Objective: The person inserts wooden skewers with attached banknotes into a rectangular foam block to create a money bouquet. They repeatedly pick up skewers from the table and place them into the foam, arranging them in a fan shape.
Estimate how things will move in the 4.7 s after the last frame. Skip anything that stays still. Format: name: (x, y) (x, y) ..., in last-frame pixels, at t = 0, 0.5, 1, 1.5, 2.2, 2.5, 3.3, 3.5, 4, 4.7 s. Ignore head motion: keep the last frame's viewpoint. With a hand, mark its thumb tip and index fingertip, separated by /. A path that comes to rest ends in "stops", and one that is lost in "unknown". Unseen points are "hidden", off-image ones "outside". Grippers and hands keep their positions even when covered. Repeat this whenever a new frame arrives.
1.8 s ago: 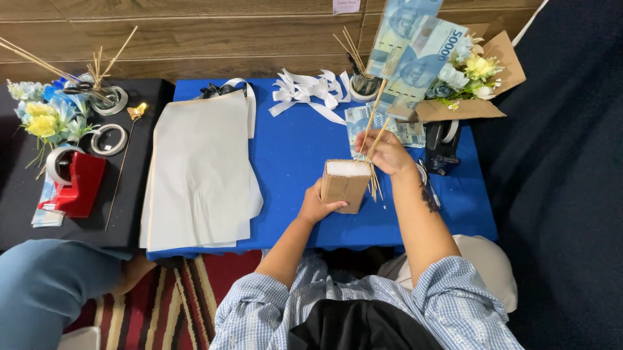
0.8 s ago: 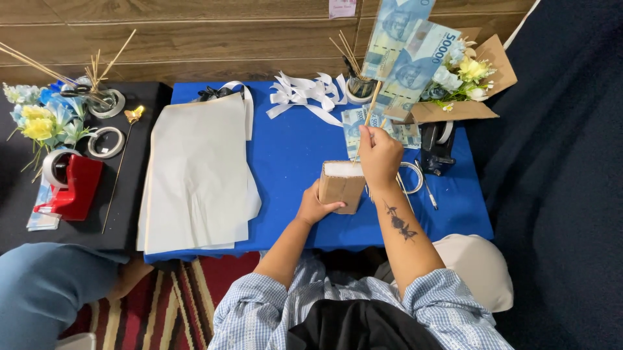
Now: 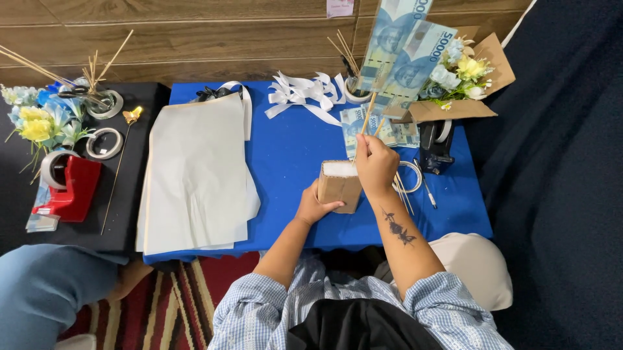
skewer with blue banknote: (383, 60) (379, 70) (378, 74) (375, 80) (375, 82) (376, 82) (372, 81) (373, 81) (372, 81) (367, 74)
right hand: (360, 136)/(361, 142) (356, 145)/(357, 151) (355, 149)/(357, 157) (353, 151)/(356, 161) (353, 153)/(356, 161) (352, 154)/(355, 158) (352, 155)/(355, 154) (351, 155)/(355, 154) (351, 154)/(355, 156) (402, 174)/(405, 171)

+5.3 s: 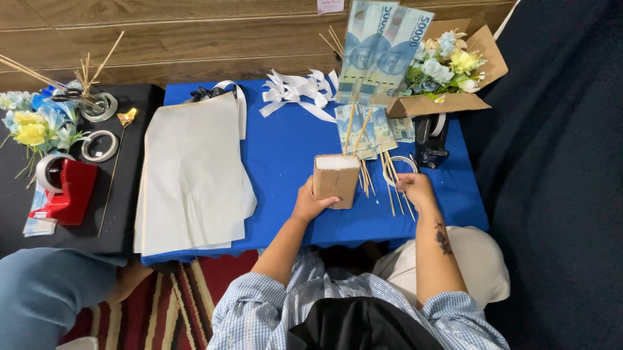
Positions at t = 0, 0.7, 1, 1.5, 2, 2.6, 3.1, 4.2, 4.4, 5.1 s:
skewer with blue banknote: (386, 73) (377, 67) (371, 67) (384, 73) (383, 77) stops
skewer with blue banknote: (359, 70) (352, 65) (345, 65) (352, 72) (361, 75) stops
skewer with blue banknote: (384, 140) (420, 133) (434, 91) (375, 54) (346, 53) (338, 54) (334, 52) (337, 63) (337, 65) (335, 71)
right hand: (398, 182)/(398, 175) (446, 178)/(446, 176) (436, 158)/(439, 154) (348, 121)/(355, 117) (335, 123)/(340, 119) (331, 123)/(334, 120) (330, 122)/(333, 121) (329, 135)/(333, 134) stops

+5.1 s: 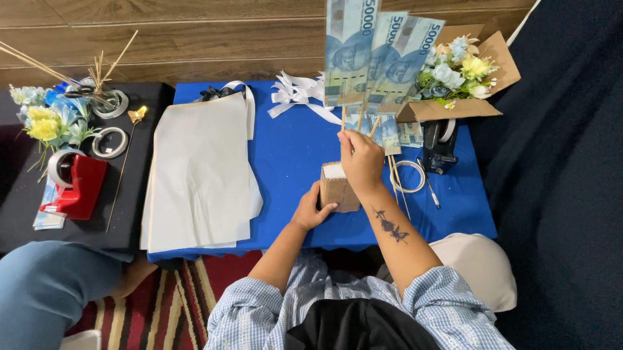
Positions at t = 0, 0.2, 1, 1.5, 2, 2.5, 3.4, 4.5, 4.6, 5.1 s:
right hand: (338, 134)/(341, 135) (335, 136)/(339, 136) (335, 141)/(339, 141) (334, 141)/(338, 142) (334, 146)/(340, 143) (334, 173)/(332, 166) (330, 178)/(331, 171) (330, 179)/(330, 169) (330, 180)/(329, 169) (326, 181)/(325, 171)

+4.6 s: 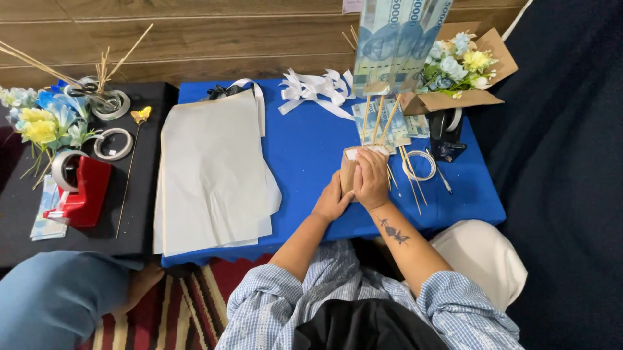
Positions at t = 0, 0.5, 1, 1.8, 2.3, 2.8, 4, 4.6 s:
cardboard-wrapped foam block: (359, 174) (358, 173) (359, 173) (371, 173) (382, 181) (376, 183) (375, 181) (371, 184)
skewer with blue banknote: (412, 61) (407, 62) (408, 60) (426, 70) (432, 88) (429, 88) (423, 77) (427, 81)
skewer with blue banknote: (395, 56) (391, 56) (391, 58) (406, 66) (411, 85) (409, 84) (403, 74) (407, 78)
skewer with blue banknote: (374, 63) (368, 63) (367, 63) (381, 68) (383, 89) (381, 88) (378, 79) (385, 88)
skewer with blue banknote: hidden hidden hidden (433, 140) (433, 140) (415, 142) (489, 62) (385, 51)
left hand: (356, 190)/(346, 171) (355, 191)/(347, 172) (357, 190)/(347, 171) (364, 192)/(352, 165) (373, 199)/(359, 171) stops
right hand: (357, 164)/(356, 154) (355, 165)/(352, 156) (354, 166)/(353, 156) (365, 171)/(368, 157) (375, 185)/(377, 173) (418, 185)/(423, 183) (419, 139)/(423, 140) (368, 134)/(372, 135)

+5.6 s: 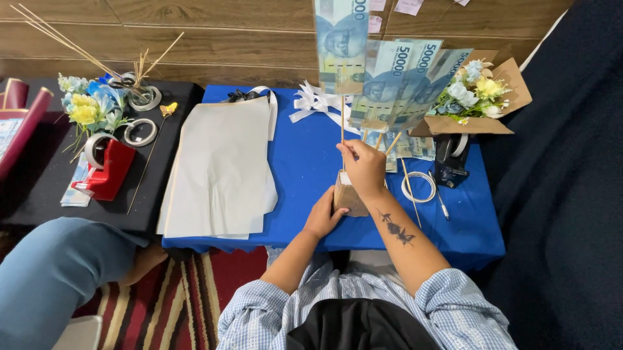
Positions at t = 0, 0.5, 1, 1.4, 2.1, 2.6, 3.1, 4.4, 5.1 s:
skewer with blue banknote: (422, 103) (422, 103) (421, 102) (421, 102) (417, 100) (418, 101) (417, 100) (404, 92) (402, 90)
skewer with blue banknote: (400, 97) (401, 97) (402, 97) (402, 97) (398, 95) (399, 96) (399, 95) (385, 89) (384, 87)
skewer with blue banknote: (378, 100) (379, 99) (381, 100) (382, 101) (379, 100) (377, 100) (378, 99) (364, 93) (363, 92)
skewer with blue banknote: (342, 62) (342, 68) (346, 76) (350, 78) (347, 92) (343, 94) (344, 99) (336, 95) (335, 94)
right hand: (338, 145)/(342, 145) (339, 148)/(343, 150) (339, 154)/(344, 158) (340, 156)/(345, 159) (336, 165)/(344, 165) (339, 158)/(344, 159) (340, 162)/(345, 163) (361, 163)/(358, 158) (359, 188)/(373, 155)

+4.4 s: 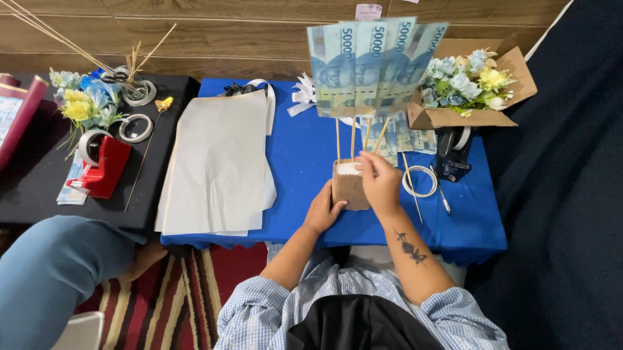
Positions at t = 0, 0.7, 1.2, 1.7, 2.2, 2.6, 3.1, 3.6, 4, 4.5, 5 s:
cardboard-wrapped foam block: (352, 185) (355, 183) (360, 175) (362, 183) (361, 183) (364, 184) (364, 184) (342, 182) (349, 189) stops
skewer with blue banknote: (405, 84) (402, 82) (402, 57) (405, 76) (399, 71) (408, 74) (411, 75) (375, 66) (401, 88) (412, 99) (430, 100)
skewer with blue banknote: (386, 81) (384, 79) (382, 55) (383, 74) (378, 70) (385, 73) (388, 73) (356, 64) (382, 86) (389, 91) (392, 91)
skewer with blue banknote: (364, 86) (362, 84) (358, 61) (361, 80) (357, 76) (364, 78) (366, 79) (336, 68) (361, 88) (368, 93) (369, 94)
skewer with blue banknote: (335, 87) (334, 87) (326, 64) (329, 85) (325, 82) (332, 84) (334, 85) (305, 74) (330, 90) (337, 94) (339, 95)
left hand: (351, 200)/(338, 176) (351, 201)/(338, 177) (358, 178)/(343, 153) (361, 190)/(343, 164) (363, 191)/(343, 164) (367, 191)/(347, 164) (366, 192)/(346, 164) (340, 185)/(322, 159) (348, 196)/(333, 168) stops
right hand: (360, 158)/(357, 153) (359, 183)/(373, 149) (364, 196)/(372, 198) (368, 190)/(365, 192) (370, 189)/(363, 193) (372, 195)/(363, 190) (371, 194)/(363, 193) (363, 209)/(364, 206) (385, 144)/(396, 129) (381, 116)/(405, 98) (406, 111)/(423, 99)

